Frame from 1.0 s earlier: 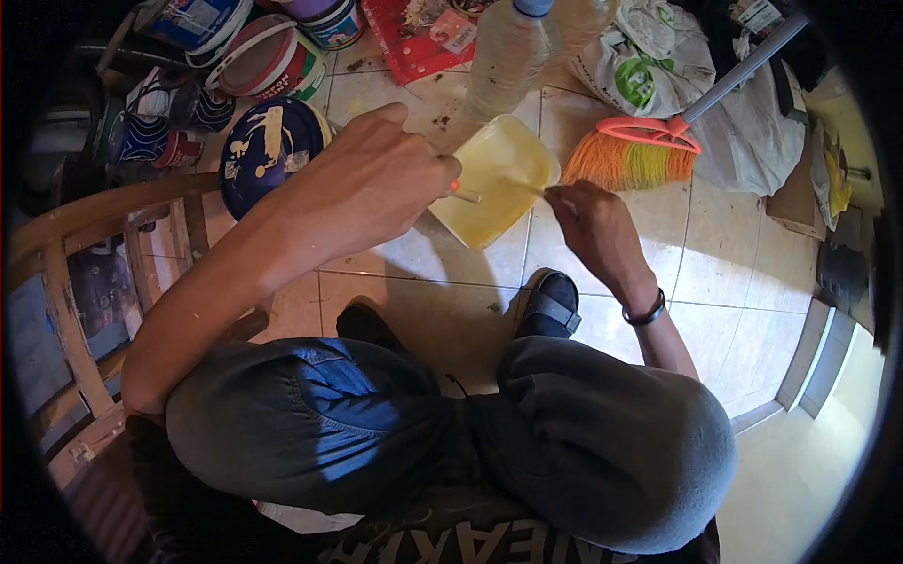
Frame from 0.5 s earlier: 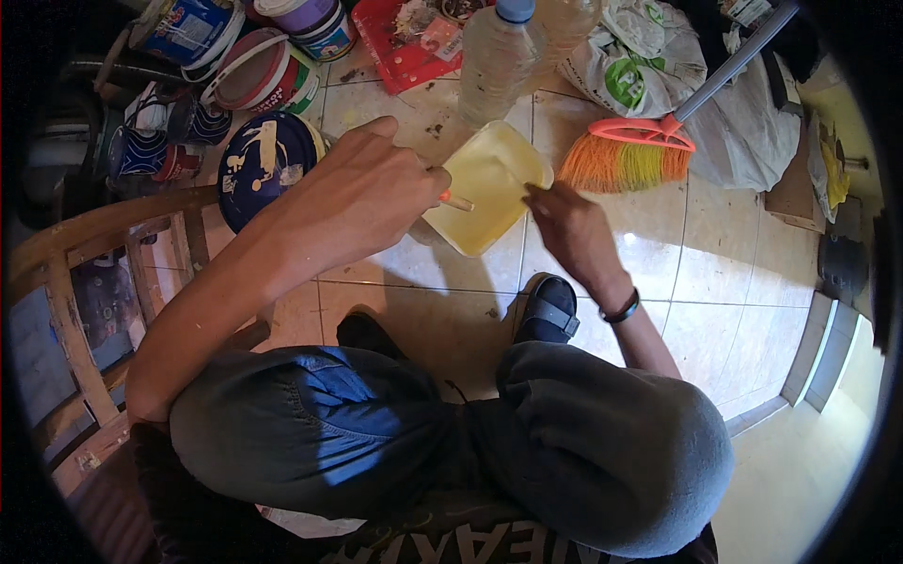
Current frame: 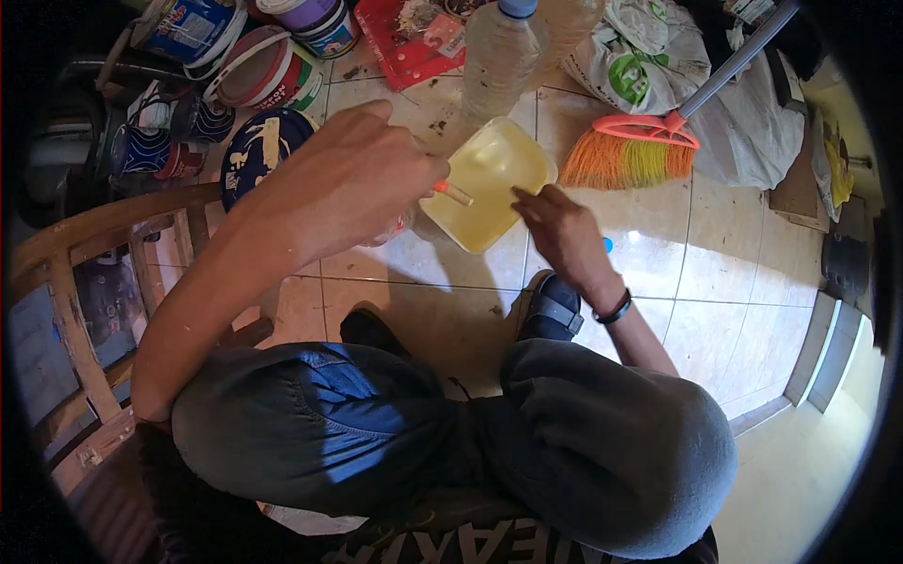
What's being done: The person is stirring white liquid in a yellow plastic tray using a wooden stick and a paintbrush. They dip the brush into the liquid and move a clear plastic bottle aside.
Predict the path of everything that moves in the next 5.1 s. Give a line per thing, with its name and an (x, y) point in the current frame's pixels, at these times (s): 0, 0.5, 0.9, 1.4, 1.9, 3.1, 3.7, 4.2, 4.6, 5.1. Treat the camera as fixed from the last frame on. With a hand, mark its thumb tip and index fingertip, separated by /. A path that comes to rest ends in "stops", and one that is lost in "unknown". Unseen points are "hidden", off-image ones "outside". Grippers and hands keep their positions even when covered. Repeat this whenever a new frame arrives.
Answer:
wooden stirring stick: (508, 183) (508, 215) (535, 209) (538, 216) (538, 207) (530, 219) (536, 211) (535, 209) (545, 216) (545, 215)
paintbrush with orange-tipped handle: (451, 192) (458, 179) (456, 165) (453, 173) (466, 192) (458, 208) (463, 237) stops
left hand: (397, 202)/(417, 179) (407, 181)/(415, 160) (418, 169)/(418, 155) (425, 177)/(416, 166) (425, 197)/(429, 189) (417, 235)/(426, 216) (429, 283)/(450, 259) (406, 316)/(415, 294) (387, 324)/(375, 307) (390, 318)/(372, 295)
right hand: (519, 215)/(518, 198) (534, 236)/(527, 225) (570, 246)/(568, 227) (568, 264)/(570, 246) (568, 250)/(569, 236) (562, 262)/(565, 246) (566, 255)/(567, 240) (565, 249)/(565, 236) (570, 258)/(571, 250) (571, 254)/(572, 247)

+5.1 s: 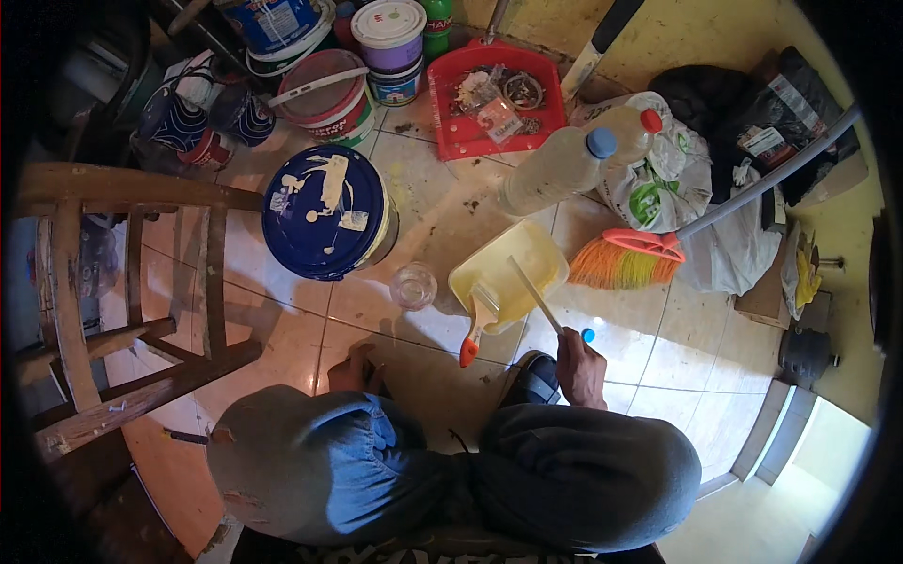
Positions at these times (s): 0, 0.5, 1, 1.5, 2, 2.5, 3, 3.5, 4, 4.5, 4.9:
wooden stirring stick: (538, 299) (535, 296) (528, 297) (522, 307) (568, 314) (543, 323) (412, 229) (385, 231) stops
paintbrush with orange-tipped handle: (481, 319) (481, 319) (486, 319) (483, 319) (478, 308) (478, 307) (479, 321) (485, 322) (485, 322) (485, 322) (653, 396)
yellow plastic tray: (509, 276) (509, 276) (509, 276) (509, 276) (509, 276) (509, 276) (509, 276) (509, 276) (524, 274) (585, 284) (808, 346)
left hand: (381, 370)/(369, 345) (382, 369)/(372, 347) (473, 336)/(480, 353) (462, 336)/(472, 349) (453, 327)/(470, 339) (452, 324)/(475, 333) (480, 324)/(482, 341) (462, 303)/(468, 318) (379, 358)/(378, 360) (227, 385)/(239, 388) (330, 355)/(292, 253)
right hand: (563, 341)/(565, 335) (558, 329)/(553, 338) (558, 321)/(547, 338) (547, 327)/(536, 350) (593, 350)/(586, 357) (565, 374)/(569, 352) (480, 284)/(466, 247) (561, 312)/(569, 315) (515, 310)/(513, 322) (551, 332)/(547, 342) (722, 395)/(709, 404)

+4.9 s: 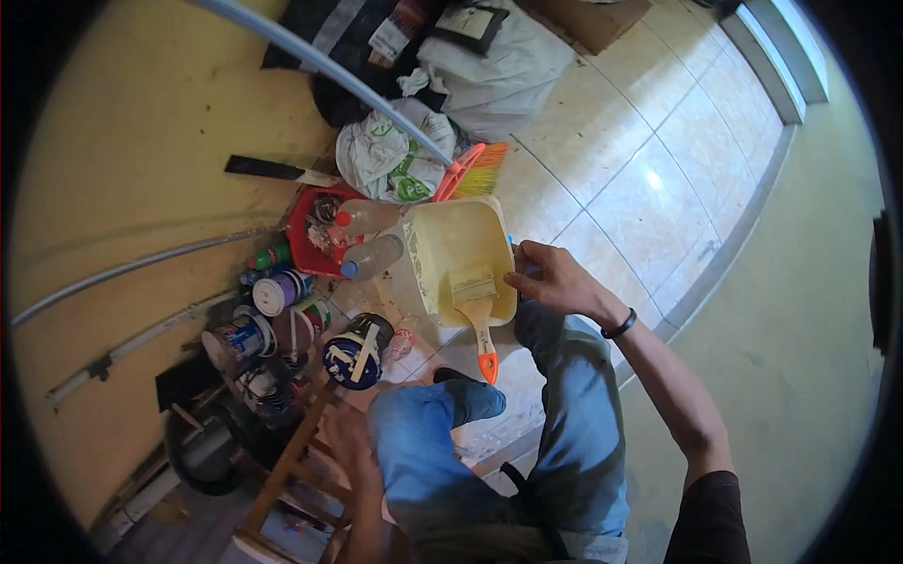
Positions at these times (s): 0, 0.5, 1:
paintbrush with orange-tipped handle: (478, 313) outside outside
yellow plastic tray: (460, 262) outside hidden
left hand: (348, 424)/(340, 412) outside/(422, 464) unknown
right hand: (507, 278)/(521, 276) outside unknown

